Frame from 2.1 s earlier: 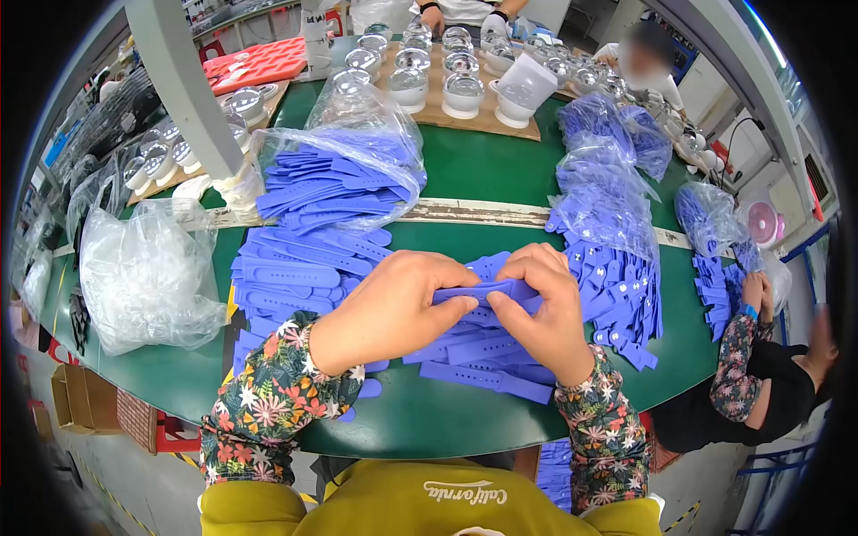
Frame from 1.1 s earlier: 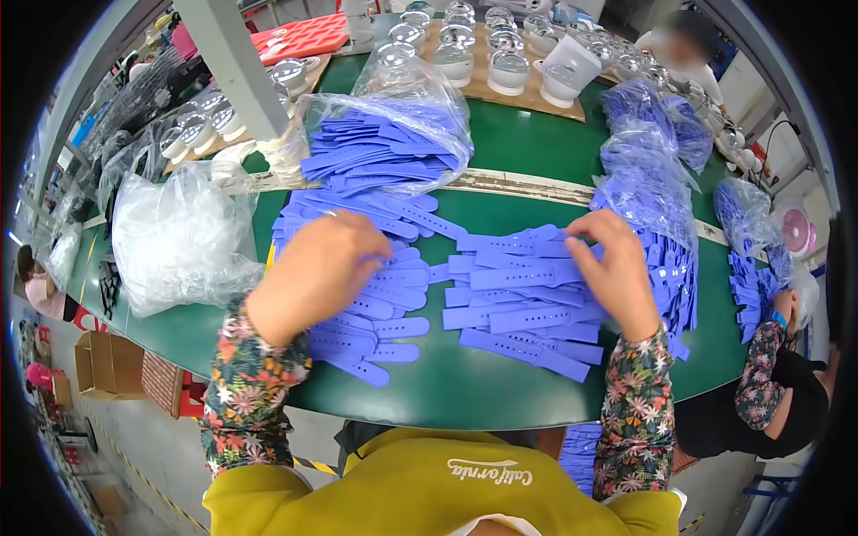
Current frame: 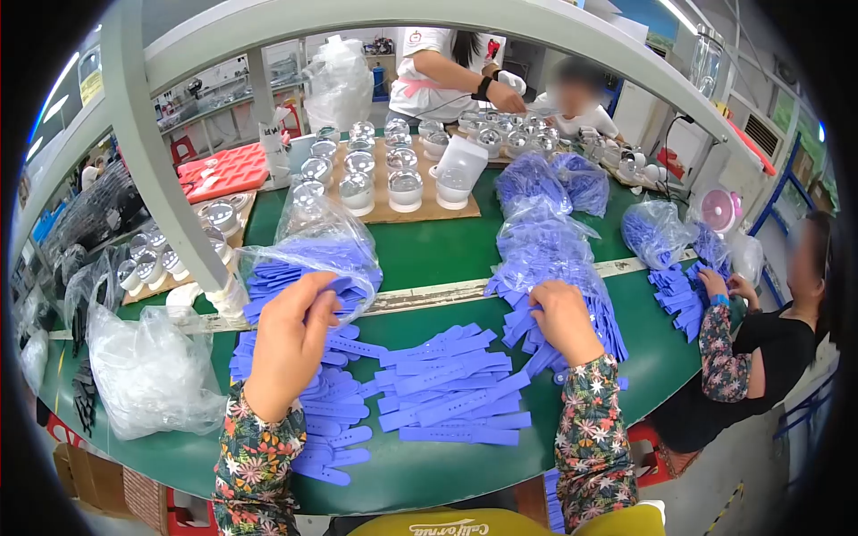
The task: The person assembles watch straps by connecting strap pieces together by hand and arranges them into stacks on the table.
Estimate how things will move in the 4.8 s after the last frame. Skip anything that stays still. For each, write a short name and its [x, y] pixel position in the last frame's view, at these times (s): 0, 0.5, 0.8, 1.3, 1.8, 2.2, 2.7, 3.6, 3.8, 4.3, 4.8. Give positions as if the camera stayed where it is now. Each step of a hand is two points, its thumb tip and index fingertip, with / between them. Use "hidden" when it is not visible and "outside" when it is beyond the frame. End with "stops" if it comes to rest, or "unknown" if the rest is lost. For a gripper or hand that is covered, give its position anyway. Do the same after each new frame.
blue perforated strap half: [322, 297] [355, 298] [373, 312] [381, 327] [416, 354] [412, 369] [422, 376] [406, 364] [412, 368] [409, 380] [424, 377]
blue strap half with metal stud: hidden [537, 265] [542, 272] [532, 299] [470, 362] [449, 371] [445, 376] [450, 365] [456, 370] [453, 374] [478, 364]
left hand: [327, 299]/[335, 281] [343, 317]/[356, 294] [356, 324]/[372, 308] [370, 334]/[383, 336] [397, 376]/[408, 345] [396, 388]/[412, 367] [418, 395]/[428, 369] [416, 380]/[422, 359] [423, 383]/[428, 367] [396, 366]/[402, 327] [331, 416]/[337, 400]
right hand: [534, 313]/[537, 305] [553, 275]/[553, 265] [556, 273]/[537, 251] [544, 282]/[534, 272] [461, 376]/[457, 341] [455, 397]/[434, 344] [449, 396]/[427, 345] [453, 383]/[430, 339] [448, 378]/[435, 352] [454, 374]/[447, 365] [498, 327]/[497, 315]

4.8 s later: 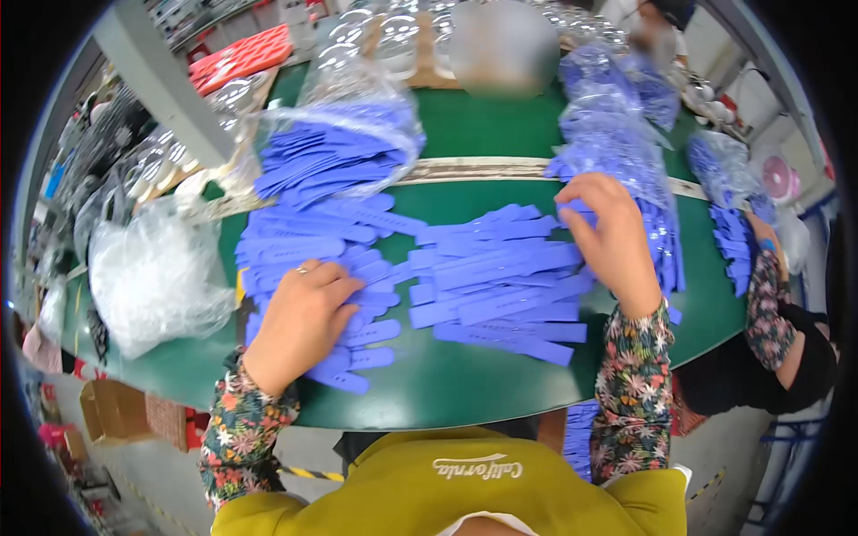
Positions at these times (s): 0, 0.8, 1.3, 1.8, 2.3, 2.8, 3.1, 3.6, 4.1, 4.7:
blue perforated strap half: hidden [435, 194] [446, 202] [461, 229] [459, 244] [460, 249] [471, 260] [470, 265] [476, 261] [476, 261]
blue strap half with metal stud: hidden [593, 176] [550, 191] [530, 242] [527, 247] [513, 245] [507, 259] [518, 254] [528, 235] [528, 235]
left hand: [350, 309]/[359, 289] [414, 198]/[425, 203] [425, 219]/[436, 178] [437, 250]/[461, 213] [462, 260]/[477, 223] [466, 271]/[477, 229] [477, 280]/[493, 236] [473, 292]/[503, 205] [336, 319]/[343, 295] [370, 205]/[367, 197]
right hand: [569, 215]/[570, 199] [596, 177]/[594, 163] [562, 220]/[558, 203] [520, 267]/[512, 215] [523, 268]/[510, 225] [514, 261]/[506, 223] [490, 268]/[493, 243] [502, 262]/[504, 244] [557, 219]/[563, 210] [577, 207]/[583, 198]

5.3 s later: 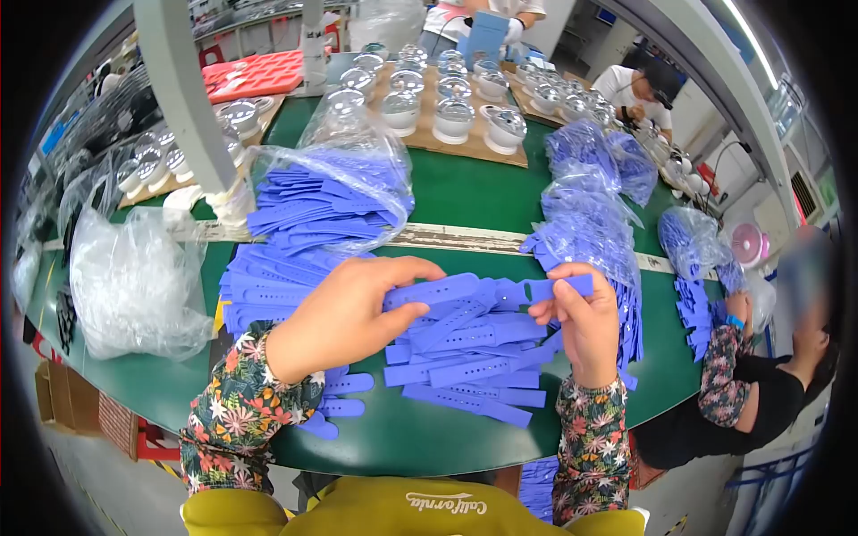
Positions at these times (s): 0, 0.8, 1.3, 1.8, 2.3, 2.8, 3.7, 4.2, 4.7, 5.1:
blue perforated strap half: [432, 291] [446, 301] [457, 315] [440, 309] [437, 321] [452, 321] hidden hidden hidden hidden
blue strap half with metal stud: [550, 288] [512, 306] [503, 313] [508, 310] [476, 318] [489, 327] hidden hidden hidden hidden
blue perforated strap half: hidden hidden hidden hidden hidden hidden hidden hidden [395, 273] [394, 241]
left hand: [417, 309]/[430, 277] [421, 321]/[449, 287] [449, 340]/[466, 293] [443, 329]/[444, 296] [443, 335]/[440, 316] [449, 347]/[459, 310] [435, 422]/[460, 402] [378, 301]/[393, 280] [375, 276]/[377, 274] [384, 251]/[380, 246]
right hand: [555, 280]/[548, 270] [521, 301]/[510, 288] [511, 307]/[498, 298] [520, 303]/[508, 294] [472, 325]/[470, 302] [476, 334]/[478, 321] [464, 333]/[470, 305] [475, 323]/[483, 287] [556, 290]/[552, 277] [562, 270]/[563, 267]

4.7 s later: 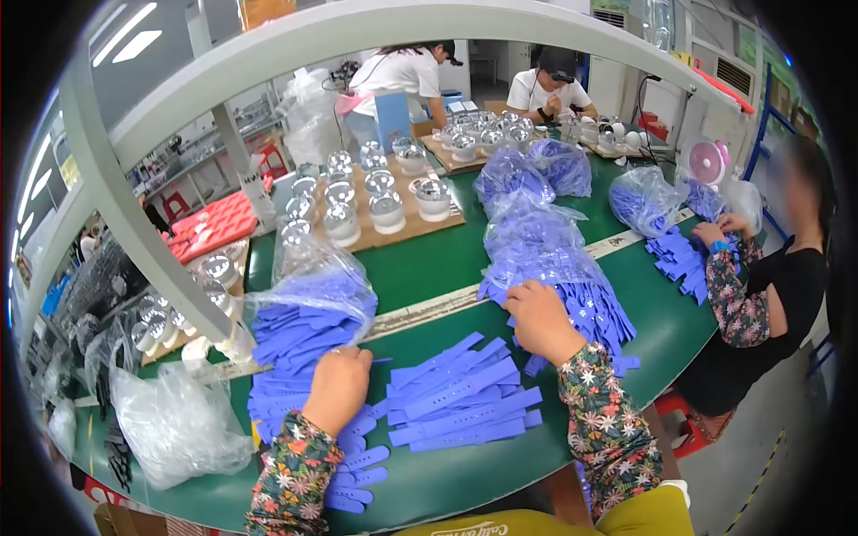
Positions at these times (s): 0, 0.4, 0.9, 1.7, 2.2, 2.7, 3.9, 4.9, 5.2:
blue perforated strap half: [375, 360] [357, 339] [372, 348] [399, 369] [398, 375] [410, 385] [418, 374] [436, 395] [436, 395]
blue strap half with metal stud: hidden [514, 278] [496, 290] [451, 357] [438, 362] [442, 373] [458, 371] [482, 372] [482, 372]
blue strap half with metal stud: hidden hidden hidden hidden hidden hidden hidden [528, 330] [522, 311]
left hand: [361, 368]/[361, 366] [352, 348]/[348, 346] [358, 356]/[359, 353] [384, 386]/[384, 365] [391, 390]/[385, 383] [401, 394]/[395, 379] [376, 379]/[377, 361] [342, 352]/[345, 347] [314, 325]/[314, 332]
right hand: [517, 319]/[510, 310] [512, 301]/[510, 298] [510, 302]/[496, 290] [457, 371]/[442, 345] [454, 375]/[435, 349] [447, 385]/[422, 362] [443, 378]/[434, 368] [533, 334]/[520, 320] [529, 321]/[528, 308]

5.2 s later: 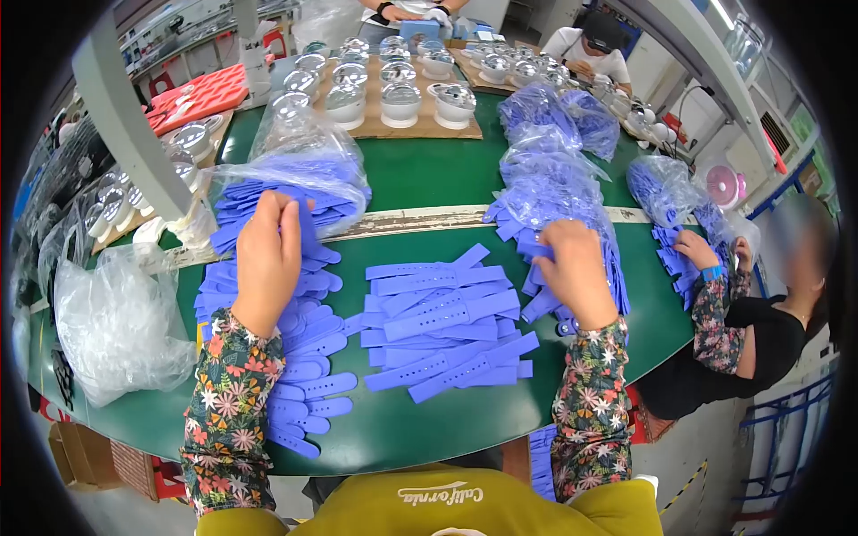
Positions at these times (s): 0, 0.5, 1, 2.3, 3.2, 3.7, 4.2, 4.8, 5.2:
blue perforated strap half: [303, 221] [299, 236] [371, 273] [393, 336] [376, 307] [409, 320] [402, 323] [432, 300] [418, 323]
blue strap half with metal stud: [536, 249] [531, 249] [476, 270] [431, 353] [428, 303] [445, 317] [451, 324] [477, 304] [470, 309]
left hand: [296, 207]/[294, 216] [309, 213]/[320, 229] [368, 279]/[366, 288] [388, 353]/[398, 325] [371, 321]/[373, 297] [406, 332]/[411, 310] [405, 334]/[412, 314] [299, 319]/[313, 274] [296, 403]/[301, 380]
right hand: [541, 262]/[545, 248] [527, 247]/[517, 235] [493, 266]/[476, 258] [452, 355]/[415, 358] [458, 332]/[423, 315] [437, 327]/[436, 305] [431, 330]/[438, 321] [464, 302]/[496, 300] [471, 303]/[494, 295]

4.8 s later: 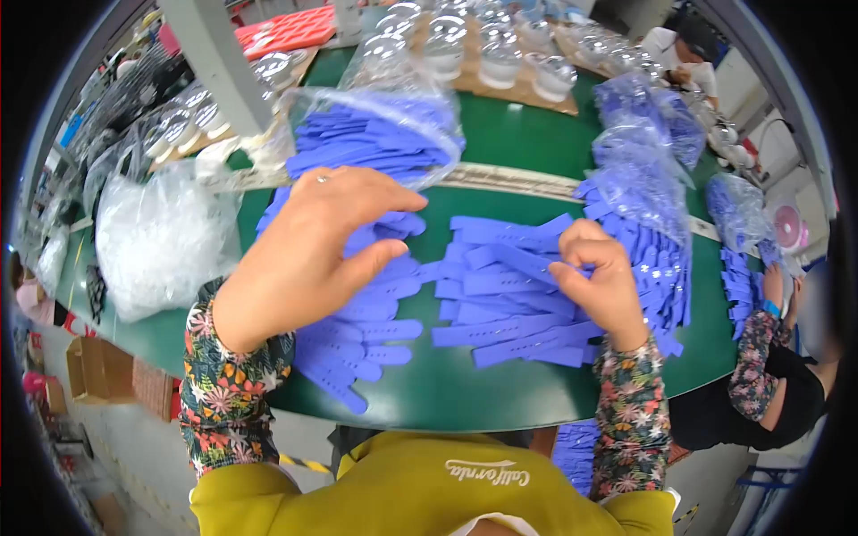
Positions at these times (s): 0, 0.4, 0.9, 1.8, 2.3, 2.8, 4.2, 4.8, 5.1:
blue perforated strap half: [523, 261] [500, 283] [508, 281] hidden hidden hidden hidden hidden hidden
blue perforated strap half: hidden hidden [362, 312] [514, 284] [506, 264] [506, 285] [510, 231] [485, 216] [486, 214]
blue strap half with metal stud: hidden hidden hidden hidden hidden hidden [660, 228] [632, 200] [611, 206]
left hand: [387, 250]/[414, 205] [352, 344]/[364, 320] [353, 323]/[362, 302] [529, 281]/[533, 266] [517, 264]/[526, 245] [533, 283]/[528, 268] [522, 251]/[508, 250] [485, 220]/[486, 235] [483, 215]/[476, 239]
right hand: [552, 271]/[584, 276] [554, 274]/[579, 271] [574, 288]/[591, 250] [564, 276]/[575, 252] [526, 282]/[585, 205] [504, 304]/[589, 209] [675, 226]/[673, 202] [632, 203]/[627, 183] [620, 207]/[602, 194]

